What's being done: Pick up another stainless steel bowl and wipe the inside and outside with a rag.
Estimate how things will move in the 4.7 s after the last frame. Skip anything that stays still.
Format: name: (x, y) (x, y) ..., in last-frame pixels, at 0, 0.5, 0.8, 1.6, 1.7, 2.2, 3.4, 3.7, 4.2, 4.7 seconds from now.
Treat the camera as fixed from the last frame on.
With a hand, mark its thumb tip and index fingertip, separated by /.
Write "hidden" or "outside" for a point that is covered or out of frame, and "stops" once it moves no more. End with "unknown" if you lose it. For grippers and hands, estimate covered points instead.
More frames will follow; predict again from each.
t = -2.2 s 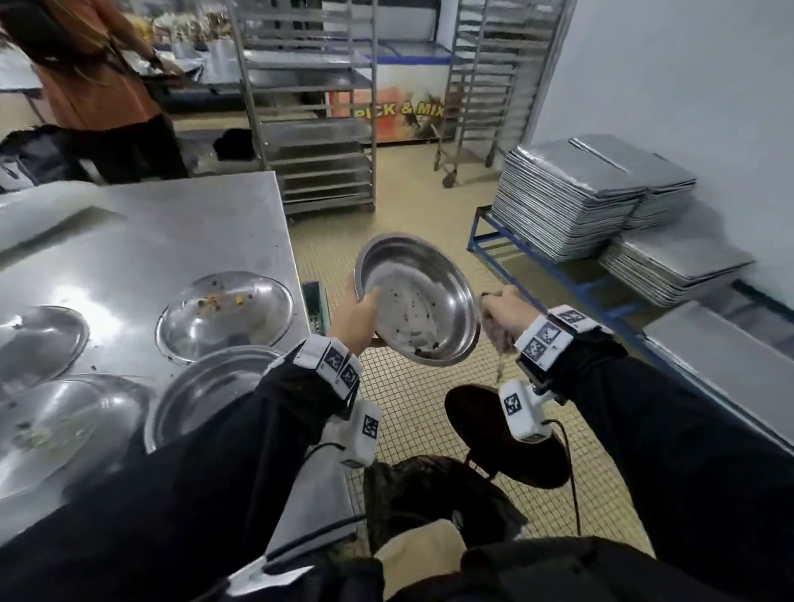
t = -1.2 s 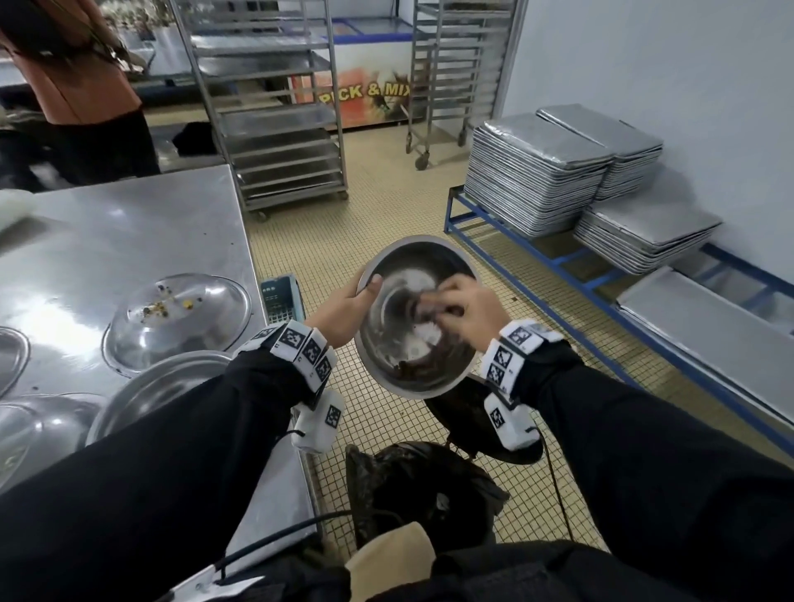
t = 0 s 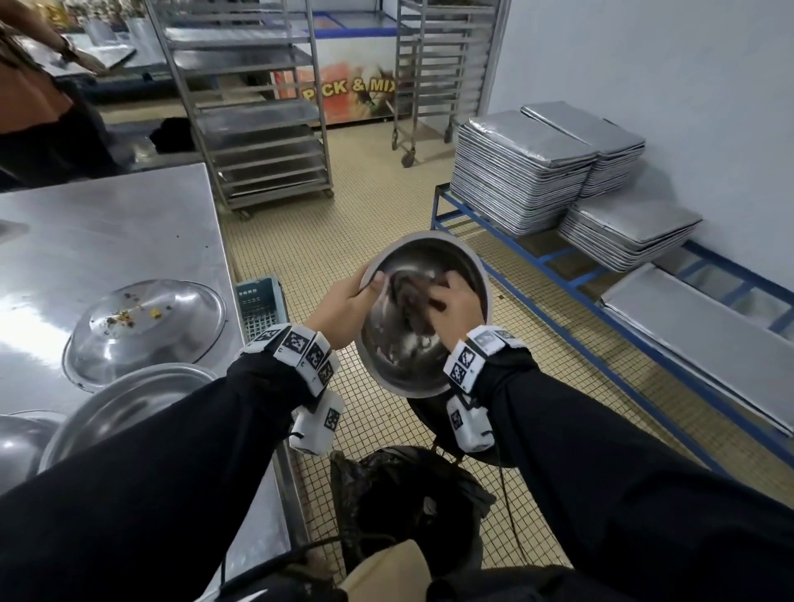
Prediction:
shallow stainless steel bowl: (422, 314) (411, 287) (405, 299) (389, 296) (390, 294) (405, 285) (394, 266) (366, 268) (368, 277) (362, 297)
gray-purple rag: (413, 298) (406, 352) (437, 351) (430, 362) (426, 346) (435, 324) (469, 269) (442, 279) (343, 322) (356, 344)
left hand: (383, 268)/(395, 265) (373, 255)/(377, 236) (379, 267)/(381, 242) (360, 264)/(360, 243) (360, 265)/(359, 245) (363, 251)/(371, 236) (357, 284)/(332, 242) (324, 298)/(310, 260) (315, 259)/(311, 235) (310, 265)/(324, 254)
right hand: (416, 305)/(418, 296) (409, 352)/(390, 344) (436, 328)/(428, 322) (429, 342)/(422, 338) (435, 322)/(430, 321) (404, 343)/(398, 327) (462, 262)/(470, 271) (440, 278)/(441, 288) (329, 351)/(324, 320) (347, 373)/(339, 352)

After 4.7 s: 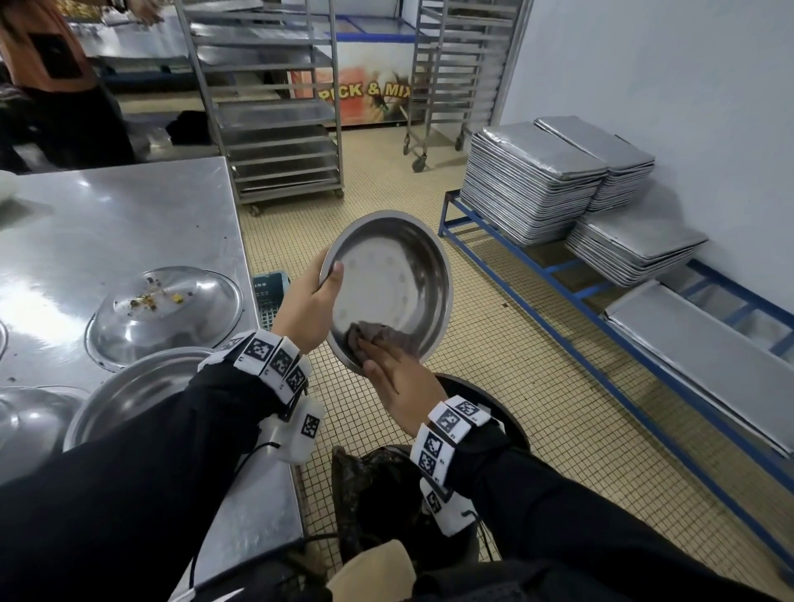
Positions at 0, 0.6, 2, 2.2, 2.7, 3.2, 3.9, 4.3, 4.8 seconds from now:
shallow stainless steel bowl: (386, 292) (392, 351) (364, 308) (364, 313) (381, 331) (387, 285) (367, 298) (358, 295) (378, 337)
gray-purple rag: (376, 338) (446, 305) (354, 345) (352, 346) (437, 281) (472, 299) (330, 334) (337, 339) (424, 269)
left hand: (340, 258)/(351, 248) (350, 295)/(355, 328) (313, 272)/(319, 255) (316, 280)/(320, 265) (331, 287)/(350, 306) (349, 309)/(337, 280) (313, 268)/(322, 263) (305, 263)/(317, 261) (323, 290)/(342, 321)
right hand: (367, 364)/(358, 344) (438, 315)/(450, 308) (360, 377)/(357, 348) (353, 373)/(350, 347) (425, 317)/(449, 281) (459, 296)/(459, 304) (336, 371)/(330, 343) (347, 367)/(340, 343) (425, 297)/(430, 275)

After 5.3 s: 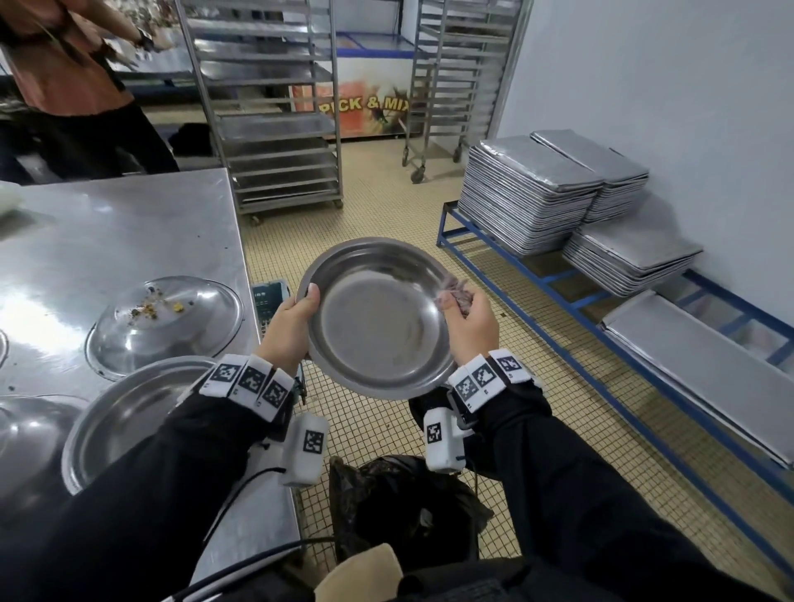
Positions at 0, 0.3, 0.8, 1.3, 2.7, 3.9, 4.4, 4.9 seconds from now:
shallow stainless steel bowl: (378, 318) (385, 328) (382, 304) (388, 299) (393, 292) (423, 308) (417, 302) (427, 329)
gray-purple rag: (455, 294) (455, 295) (461, 302) (471, 302) (478, 281) (501, 289) (482, 324) (482, 303)
left hand: (316, 283)/(336, 295) (329, 283)/(349, 293) (326, 296)/(346, 296) (321, 290)/(354, 288) (328, 280)/(360, 292) (366, 292)/(354, 271) (367, 306)/(355, 274) (376, 281)/(376, 299)
right hand: (446, 295)/(454, 299) (445, 294)/(446, 293) (455, 296)/(453, 297) (463, 297)/(462, 300) (472, 282)/(466, 283) (494, 289)/(489, 292) (486, 324)/(484, 307) (475, 309)/(483, 302)

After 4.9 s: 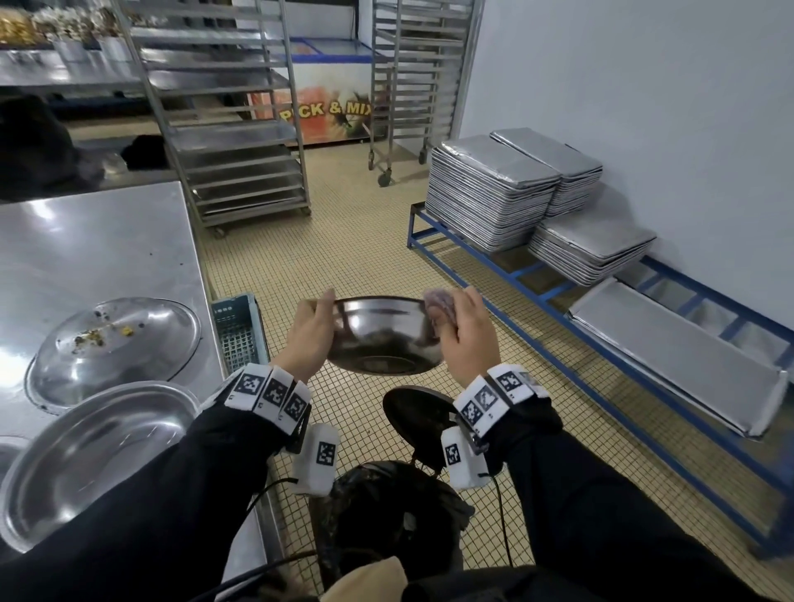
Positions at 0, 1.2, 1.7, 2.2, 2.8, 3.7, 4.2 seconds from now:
shallow stainless steel bowl: (385, 334) (374, 320) (373, 330) (375, 342) (360, 376) (375, 362) (366, 397)
gray-purple rag: (438, 304) (430, 302) (425, 273) (391, 286) (379, 308) (449, 322) (397, 330)
left hand: (330, 290)/(332, 307) (313, 282)/(332, 285) (311, 291)/(330, 293) (320, 305)/(340, 313) (345, 317)/(347, 341) (325, 304)/(336, 329) (352, 343)/(354, 336)
right hand: (430, 310)/(439, 303) (424, 321)/(439, 285) (420, 296)/(431, 268) (375, 314)/(386, 277) (381, 335)/(382, 321) (452, 328)/(442, 319) (401, 332)/(395, 331)

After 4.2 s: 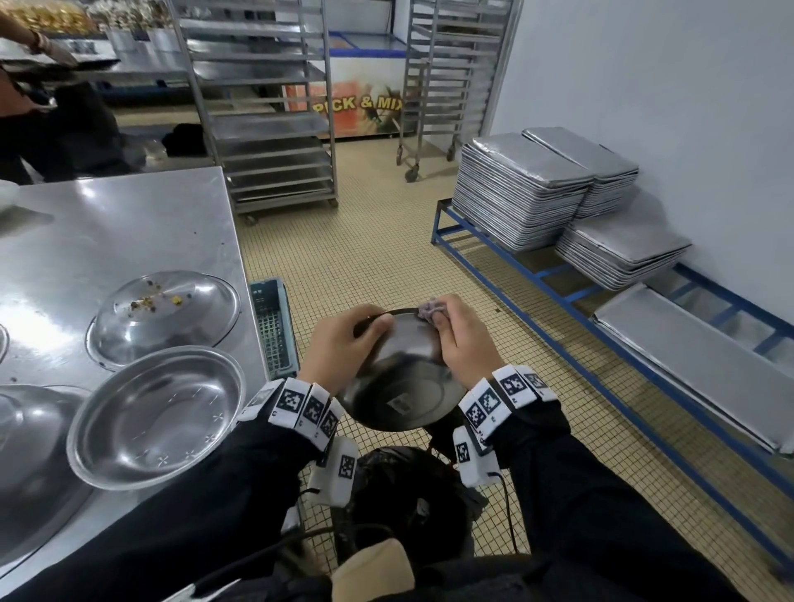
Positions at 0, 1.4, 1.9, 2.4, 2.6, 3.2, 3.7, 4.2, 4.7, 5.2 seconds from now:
shallow stainless steel bowl: (399, 371) (386, 347) (386, 361) (386, 364) (380, 358) (384, 353) (393, 348) (394, 379) (388, 357) (387, 336)
gray-purple rag: (432, 310) (434, 286) (441, 308) (427, 303) (407, 305) (424, 307) (466, 318) (419, 316) (415, 304) (436, 304)
left hand: (389, 318)/(390, 313) (343, 293)/(349, 321) (343, 317)/(344, 304) (356, 301)/(358, 325) (356, 297)/(357, 328) (364, 292)/(367, 323) (341, 290)/(350, 318) (388, 328)/(389, 322) (367, 298)/(371, 327) (346, 289)/(355, 317)
right hand: (436, 312)/(429, 311) (436, 292)/(435, 279) (437, 313)/(429, 310) (426, 320)/(431, 294) (391, 340)/(398, 306) (398, 333)/(410, 299) (469, 324)/(457, 316) (421, 321)/(419, 323) (397, 331)/(399, 305) (427, 331)/(435, 299)

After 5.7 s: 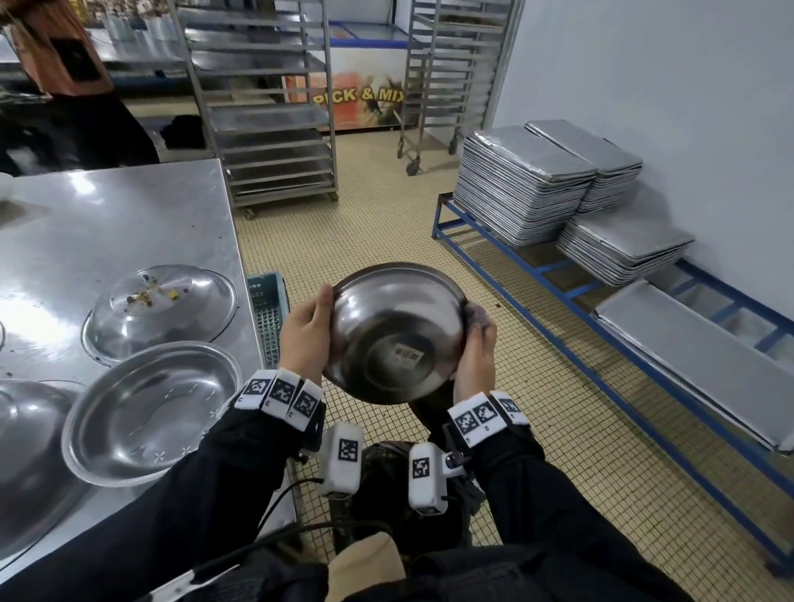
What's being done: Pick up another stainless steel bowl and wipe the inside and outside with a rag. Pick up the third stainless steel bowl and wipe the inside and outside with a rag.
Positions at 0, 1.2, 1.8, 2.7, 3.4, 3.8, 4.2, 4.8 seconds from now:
shallow stainless steel bowl: (395, 333) (414, 349) (237, 267) (55, 279) (32, 285) (33, 278) stops
gray-purple rag: (475, 315) (455, 370) (302, 326) hidden (43, 235) outside outside outside
left hand: (331, 286)/(349, 306) (376, 310)/(370, 349) (142, 305)/(128, 287) outside outside outside outside outside
right hand: (475, 315)/(467, 304) (463, 317)/(439, 334) (284, 298)/(286, 293) (89, 255)/(109, 244) (28, 241)/(41, 236) outside outside outside

